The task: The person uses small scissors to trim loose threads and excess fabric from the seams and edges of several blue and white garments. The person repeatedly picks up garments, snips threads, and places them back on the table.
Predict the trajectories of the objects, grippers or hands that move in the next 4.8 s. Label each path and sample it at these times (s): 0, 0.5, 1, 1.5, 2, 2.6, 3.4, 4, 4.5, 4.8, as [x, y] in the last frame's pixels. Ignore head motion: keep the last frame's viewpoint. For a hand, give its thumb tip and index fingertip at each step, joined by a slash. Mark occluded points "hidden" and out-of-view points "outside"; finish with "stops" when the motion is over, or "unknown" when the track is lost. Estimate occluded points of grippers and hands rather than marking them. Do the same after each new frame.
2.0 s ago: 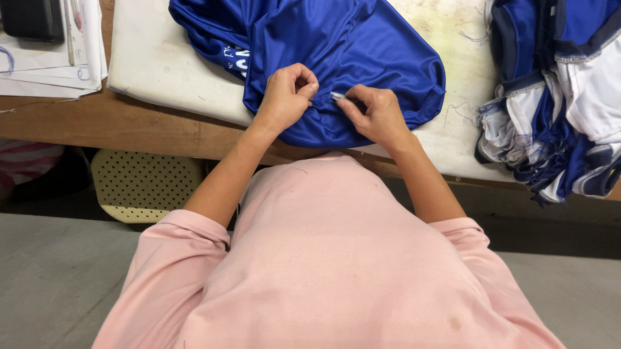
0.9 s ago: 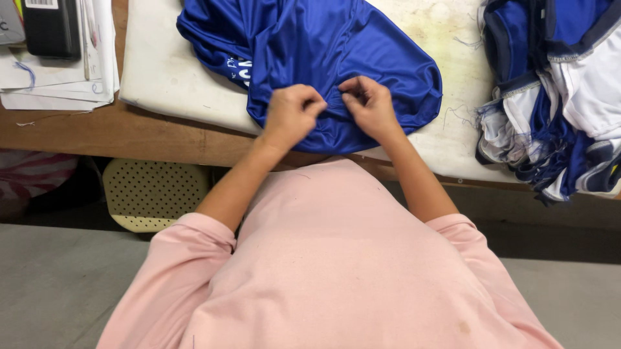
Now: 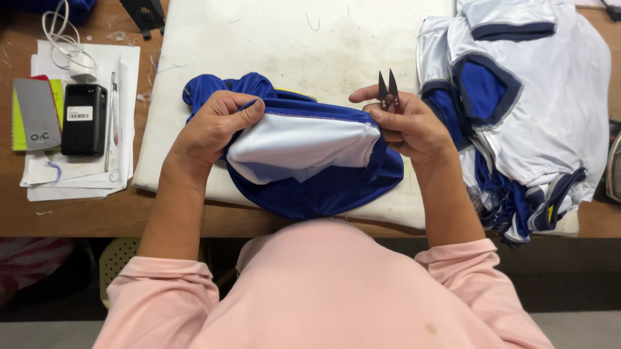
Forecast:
blue jersey with white lettering: [296, 145] [274, 131] [274, 124] [272, 121] [273, 122] [274, 125] [279, 126] stops
small dark thread snips: [389, 97] [408, 109] [383, 122] [356, 137] [357, 139] [382, 130] [444, 90] [387, 148] [388, 134] [371, 154]
left hand: [261, 104]/[258, 127] [342, 140]/[348, 137] [337, 141]/[343, 138] [336, 143]/[338, 139] [334, 140]/[342, 136] [331, 140]/[340, 136] [322, 128]/[331, 122] [278, 144]/[283, 143] [291, 160]/[276, 153] [226, 134]/[236, 119]
right hand: [370, 112]/[355, 99] [376, 104]/[380, 97] [374, 118]/[373, 115] [353, 140]/[362, 136] [351, 139]/[359, 137] [378, 124]/[362, 122] [407, 91]/[417, 86] [373, 133]/[377, 133] [371, 122]/[378, 124] [356, 155]/[359, 145]

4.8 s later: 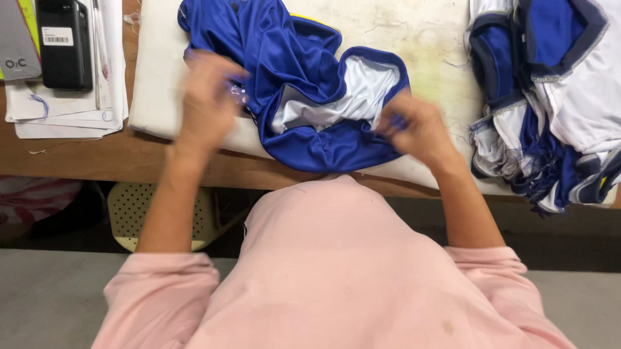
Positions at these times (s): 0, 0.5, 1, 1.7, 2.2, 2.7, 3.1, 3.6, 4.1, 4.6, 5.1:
blue jersey with white lettering: [296, 82] [297, 86] [276, 70] outside hidden hidden hidden hidden hidden hidden hidden
small dark thread snips: [398, 123] [402, 141] [417, 115] [553, 200] [615, 100] [500, 131] [531, 72] [382, 144] [375, 103] [384, 74] [388, 70]
white inside-out jersey with navy trim: [584, 68] [584, 68] [584, 68] [584, 68] outside outside [348, 134] [310, 129] [312, 131] [308, 134] [302, 145]
left hand: [235, 90]/[246, 73] [267, 158]/[278, 138] [331, 114]/[336, 103] outside unknown
right hand: [380, 123]/[385, 112] [399, 148]/[389, 141] [388, 128]/[393, 104] [536, 199]/[538, 177] [596, 89]/[612, 84] [492, 131]/[488, 138] [487, 74]/[486, 79] [365, 144]/[371, 129] [356, 98]/[357, 100] [360, 83]/[362, 91] [360, 81]/[362, 92]

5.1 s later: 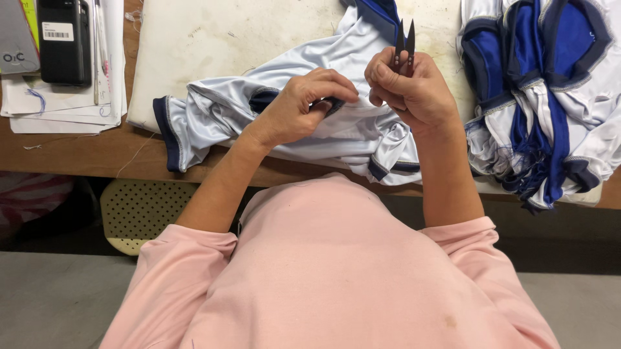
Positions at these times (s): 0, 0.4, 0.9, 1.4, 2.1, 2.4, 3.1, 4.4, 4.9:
small dark thread snips: [405, 53] [373, 92] [373, 92] [376, 93] [426, 66] [368, 116] [375, 117] [378, 80] [396, 97]
white inside-out jersey with navy trim: [320, 121] [319, 119] [318, 119] [318, 117] [311, 113] [315, 111] [310, 109] [313, 112] [311, 116]
left hand: [327, 106]/[355, 100] [327, 96]/[353, 78] [327, 94]/[355, 77] [339, 95]/[358, 62] [322, 106]/[331, 101] [324, 92]/[331, 94] [326, 91]/[331, 89] [331, 92]/[340, 89] [313, 131]/[325, 106]
right hand: [377, 62]/[377, 75] [365, 92]/[370, 96] [358, 93]/[364, 95] [351, 100]/[354, 87] [394, 62]/[401, 59] [330, 107]/[341, 95] [354, 96]/[355, 103] [361, 96]/[358, 94] [365, 109]/[372, 105]

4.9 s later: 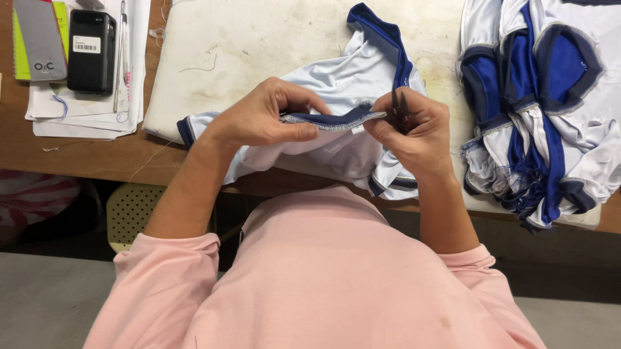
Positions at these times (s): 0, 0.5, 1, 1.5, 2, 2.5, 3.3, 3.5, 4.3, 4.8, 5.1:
small dark thread snips: [400, 111] [397, 110] [386, 125] [409, 125] [382, 119] [377, 116] [366, 78] [531, 18] [440, 104] [474, 115] [486, 108]
white inside-out jersey with navy trim: [320, 126] [323, 113] [325, 110] [323, 110] [323, 110] [321, 110] [332, 82] [355, 50] [332, 91] [331, 92] [308, 74]
left hand: [320, 140]/[333, 117] [350, 114]/[353, 126] [350, 120]/[352, 128] [345, 113]/[354, 118] [347, 117]/[355, 121] [347, 117]/[354, 118] [184, 2]/outside [159, 30]/[189, 2] [282, 74]/[250, 47] [301, 118]/[325, 97] unknown
right hand: [370, 121]/[377, 118] [372, 124]/[370, 121] [362, 112]/[370, 113] [385, 112]/[388, 116] [364, 117]/[375, 122] [367, 120]/[369, 114] [339, 88]/[338, 78] [445, 46]/[455, 38] [423, 97]/[436, 91] [445, 118]/[451, 114] [452, 107]/[461, 108]

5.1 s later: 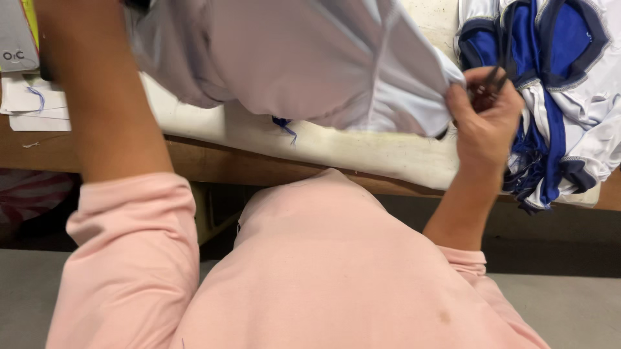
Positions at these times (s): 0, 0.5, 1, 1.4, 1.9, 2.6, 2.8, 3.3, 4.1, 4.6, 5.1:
small dark thread snips: [487, 89] [416, 91] [429, 78] [409, 115] [415, 85] [414, 91] [399, 103] [427, 91] [409, 111] [402, 105] [404, 108]
white inside-out jersey with navy trim: [296, 58] [304, 65] [301, 64] [302, 58] [282, 56] [277, 61] [279, 58] stops
right hand: [451, 90]/[460, 91] [407, 83]/[402, 87] [443, 62]/[417, 66] [391, 119]/[402, 101] [396, 95]/[396, 92] [403, 90]/[413, 81] [381, 95]/[397, 96] [403, 86]/[412, 82] [387, 91]/[396, 94] [388, 98]/[394, 104] [387, 96]/[394, 101]

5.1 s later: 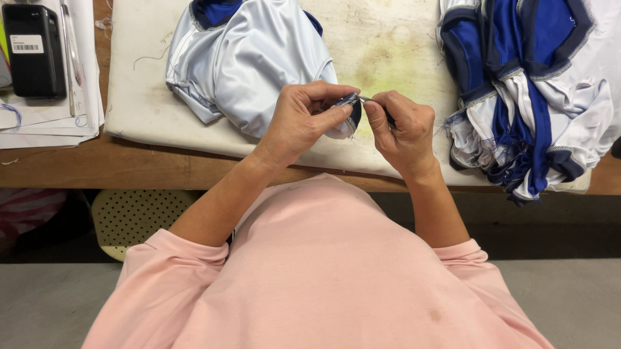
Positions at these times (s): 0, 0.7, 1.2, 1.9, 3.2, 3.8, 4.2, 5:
small dark thread snips: [382, 111] [381, 109] [372, 103] [379, 80] [422, 117] [427, 9] [401, 43] [358, 97]
white inside-out jersey with navy trim: [254, 66] [255, 69] [259, 73] [252, 74] [293, 103] [284, 63] [329, 126] [313, 119]
left hand: [349, 109]/[358, 92] [348, 103]/[357, 87] [291, 50]/[298, 32] [204, 69]/[202, 57] [143, 113]/[140, 106] [167, 39]/[168, 56] [95, 83]/[100, 94] [283, 122]/[286, 107]
right hand: [364, 99]/[372, 105] [370, 96]/[374, 102] [351, 120]/[351, 117] [360, 76]/[358, 77] [407, 117]/[405, 109] [405, 9]/[408, 8] [543, 33]/[547, 36] [340, 99]/[340, 100]

